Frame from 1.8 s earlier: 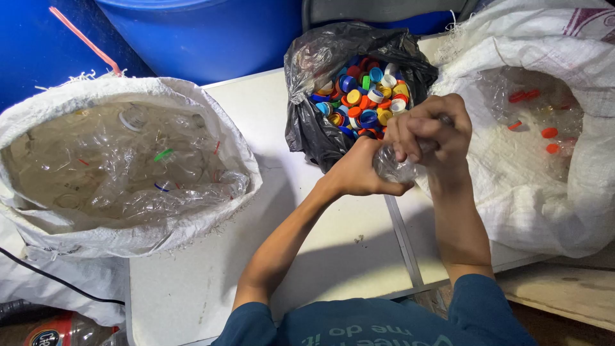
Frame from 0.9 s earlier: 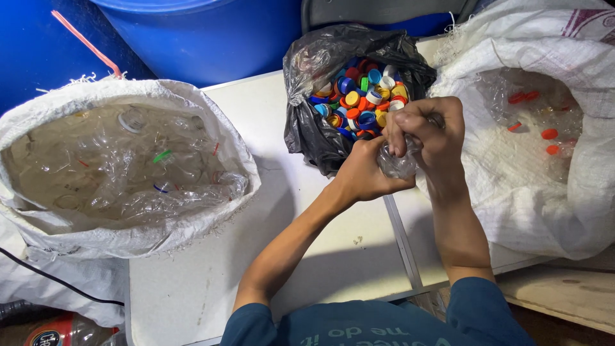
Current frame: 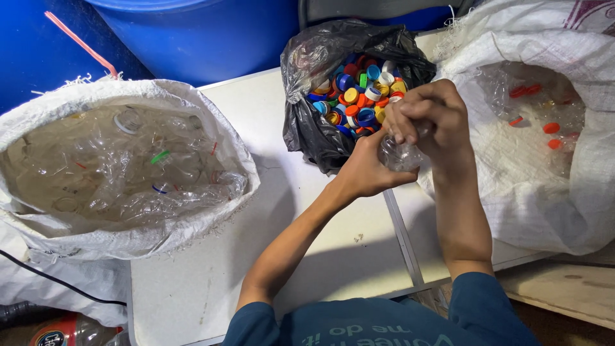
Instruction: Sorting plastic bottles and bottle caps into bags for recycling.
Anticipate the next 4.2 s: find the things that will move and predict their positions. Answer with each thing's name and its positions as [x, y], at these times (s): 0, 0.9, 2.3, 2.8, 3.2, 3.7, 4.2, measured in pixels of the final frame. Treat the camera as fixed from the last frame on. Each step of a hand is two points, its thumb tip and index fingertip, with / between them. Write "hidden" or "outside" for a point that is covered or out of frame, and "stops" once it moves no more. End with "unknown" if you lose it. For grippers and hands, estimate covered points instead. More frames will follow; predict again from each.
clear plastic bottle with yellow neck ring: [402, 151] [372, 114] [124, 206] [145, 197] [150, 195] [152, 195] [120, 203]
left hand: [414, 174]/[401, 144] [362, 146]/[343, 100] [99, 189]/[59, 164] [99, 186]/[69, 161] [127, 169]/[82, 158] [123, 173]/[78, 158] [60, 204]/[49, 182]
right hand: [411, 108]/[429, 132] [384, 118]/[389, 89] [151, 192]/[140, 180] [168, 192]/[164, 177] [166, 189]/[165, 174] [191, 207]/[165, 177] [154, 207]/[125, 175]

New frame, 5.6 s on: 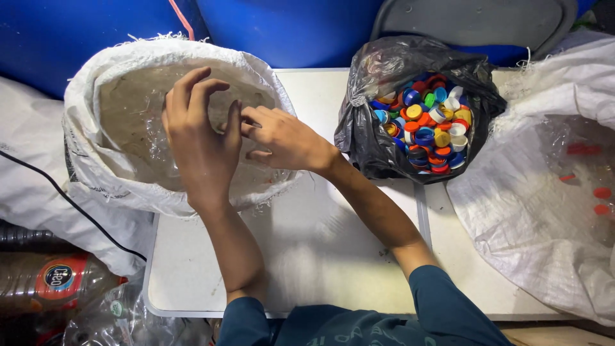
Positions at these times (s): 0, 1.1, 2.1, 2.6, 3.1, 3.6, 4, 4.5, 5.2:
white woven sack of uncapped bottles: [181, 127] [181, 127] [181, 127] [188, 118] [194, 121] [193, 120] [203, 125] [187, 131] [173, 146]
left hand: [236, 104]/[223, 86] [232, 104]/[217, 89] [192, 99]/[182, 87] [290, 155]/[279, 134] [272, 149]/[262, 125] [275, 158]/[269, 136] [272, 153]/[265, 132] [150, 154]/[100, 146] [130, 177]/[71, 166]
right hand: [250, 161]/[238, 131] [246, 154]/[240, 118] [248, 153]/[238, 117] [275, 92]/[284, 57] [305, 96]/[304, 92] [268, 94]/[259, 85] [318, 59]/[313, 56] [270, 108]/[290, 40] [165, 153]/[148, 114]

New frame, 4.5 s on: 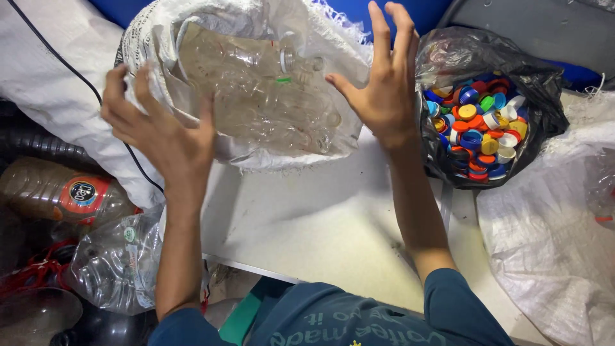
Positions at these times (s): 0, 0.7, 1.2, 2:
white woven sack of uncapped bottles: [250, 82] [234, 93] [233, 102] [241, 105]
left hand: [209, 96]/[172, 74] [193, 110]/[144, 85] [141, 134]/[114, 116] [452, 196]/[471, 173]
right hand: [331, 79]/[374, 12] [216, 102]/[210, 60] [251, 70]/[250, 38] [587, 184]/[597, 163]

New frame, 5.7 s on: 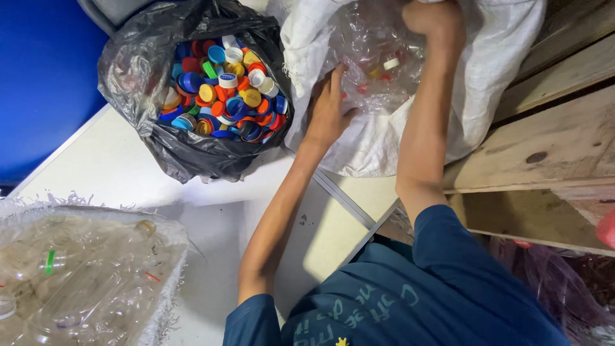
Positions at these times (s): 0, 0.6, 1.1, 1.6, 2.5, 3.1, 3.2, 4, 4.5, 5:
white woven sack of capped bottles: [408, 86] [414, 102] [361, 161] stops
crumpled clear plastic bottle: hidden [360, 81] [222, 128] [185, 162] [207, 240] [270, 210] [277, 211] [278, 213] [278, 213] [289, 205]
red bottle cap: hidden hidden [278, 78] [263, 108] [237, 164] [216, 121] [216, 124] [236, 104] [241, 122] [241, 122]
left hand: [358, 115]/[346, 70] [348, 118]/[340, 82] [250, 121]/[222, 91] [213, 153]/[174, 133] [222, 216]/[248, 201] [274, 217]/[268, 196] [279, 206]/[276, 195] [237, 134]/[217, 110] [244, 148]/[230, 136] [292, 206]/[286, 168]

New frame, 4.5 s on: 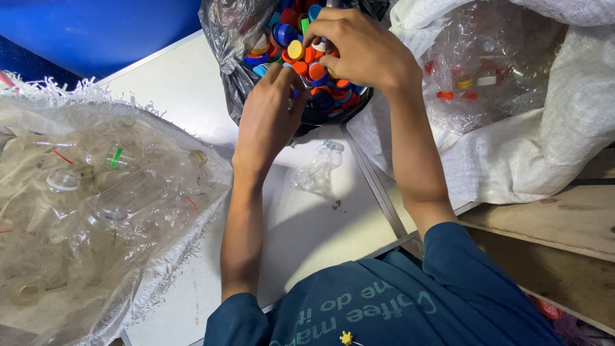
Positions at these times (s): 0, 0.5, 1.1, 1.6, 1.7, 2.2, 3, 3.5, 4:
white woven sack of uncapped bottles: [101, 216] [101, 216] [101, 216] [68, 226] [70, 226] [46, 244] [94, 200] stops
crumpled clear plastic bottle: [319, 170] [320, 173] [210, 163] outside hidden hidden hidden hidden hidden
left hand: [309, 97]/[301, 81] [323, 176]/[330, 139] [247, 174]/[217, 130] outside outside outside [228, 159]/[221, 128] [400, 138]/[411, 126] [405, 103]/[415, 71]
right hand: [323, 59]/[310, 39] [313, 68]/[304, 46] [253, 148]/[238, 125] [63, 224]/[22, 218] [7, 227]/outside outside [295, 135]/[267, 109] [471, 66]/[462, 58] [433, 74]/[453, 61]

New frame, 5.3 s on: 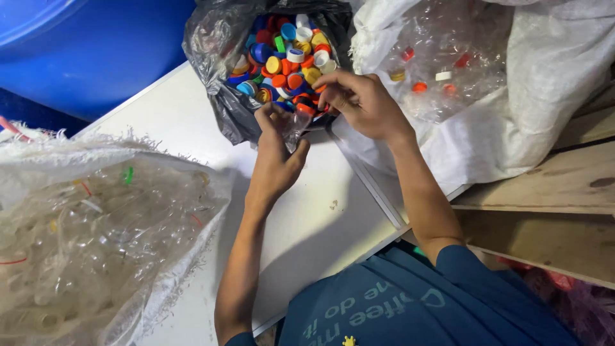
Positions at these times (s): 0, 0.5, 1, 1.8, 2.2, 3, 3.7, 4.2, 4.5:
small crumpled clear bottle with red neck ring: [291, 127] [253, 160] [237, 175] [288, 193] [288, 197] [288, 197] [258, 123] [250, 141] [266, 164]
orange-red bottle cap: [321, 94] hidden hidden [266, 98] [270, 90] [273, 92] hidden hidden hidden
left hand: [302, 136]/[282, 102] [258, 134]/[245, 130] [248, 141]/[245, 131] [295, 183]/[299, 175] [287, 133]/[278, 110] [288, 167]/[285, 149] [266, 137]/[249, 111] [257, 168]/[256, 113] [251, 167]/[290, 141]
right hand: [321, 108]/[315, 96] [241, 102]/[259, 103] [236, 112]/[252, 114] [264, 114]/[258, 99] [276, 87]/[266, 74] [286, 83]/[276, 74] [263, 128]/[256, 106] [252, 136]/[260, 123] [254, 133]/[282, 123]

